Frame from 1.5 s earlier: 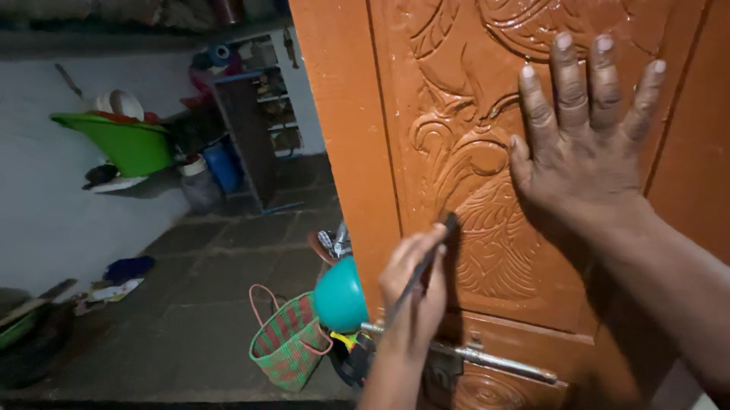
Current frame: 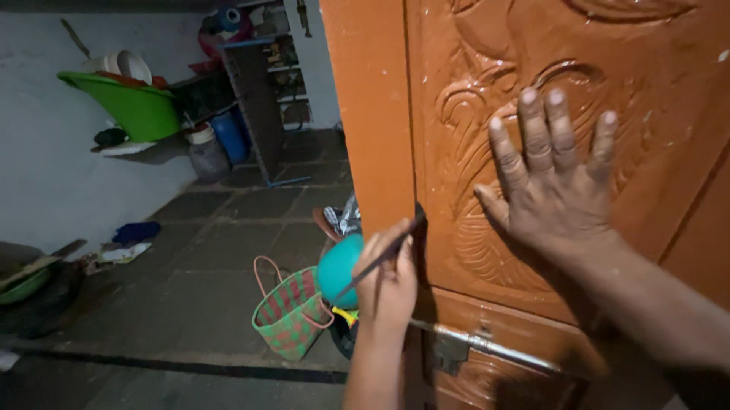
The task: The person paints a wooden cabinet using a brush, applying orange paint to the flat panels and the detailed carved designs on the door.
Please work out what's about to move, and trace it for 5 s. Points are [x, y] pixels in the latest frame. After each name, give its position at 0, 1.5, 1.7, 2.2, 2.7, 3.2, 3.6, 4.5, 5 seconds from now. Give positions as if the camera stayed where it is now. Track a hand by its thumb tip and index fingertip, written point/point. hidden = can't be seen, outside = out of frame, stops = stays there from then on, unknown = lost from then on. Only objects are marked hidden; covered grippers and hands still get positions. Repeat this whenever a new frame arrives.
black paintbrush: [383, 255] [375, 246] [338, 232] [347, 282] [380, 335] [373, 330] [399, 305] [405, 329] [412, 323]
left hand: [405, 234]/[404, 219] [397, 252]/[397, 243] [358, 225]/[354, 213] [364, 260]/[371, 249] [383, 317]/[392, 308] [387, 313]/[393, 302] [411, 296]/[408, 279] [417, 316]/[426, 306] [423, 309]/[431, 301]
right hand: [480, 194]/[498, 120] [457, 293]/[438, 265] [457, 293]/[439, 265] [453, 292]/[436, 265] [448, 291]/[435, 266] [447, 288]/[435, 267] [449, 289]/[438, 272] [465, 309]/[454, 289] [503, 322]/[495, 307]

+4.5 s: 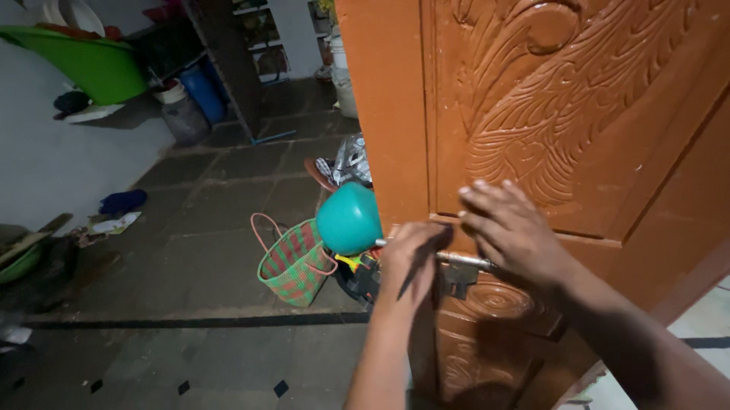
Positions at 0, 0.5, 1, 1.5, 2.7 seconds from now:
black paintbrush: [421, 256] [428, 250] [415, 260] [400, 247] [405, 236]
left hand: [432, 243]/[441, 232] [437, 237]/[445, 228] [427, 240]/[436, 227] [426, 237]/[416, 238] [422, 219]/[413, 201]
right hand: [479, 232]/[468, 214] [519, 239]/[511, 226] [533, 242]/[528, 231] [529, 243]/[526, 233] [524, 241]/[520, 231]

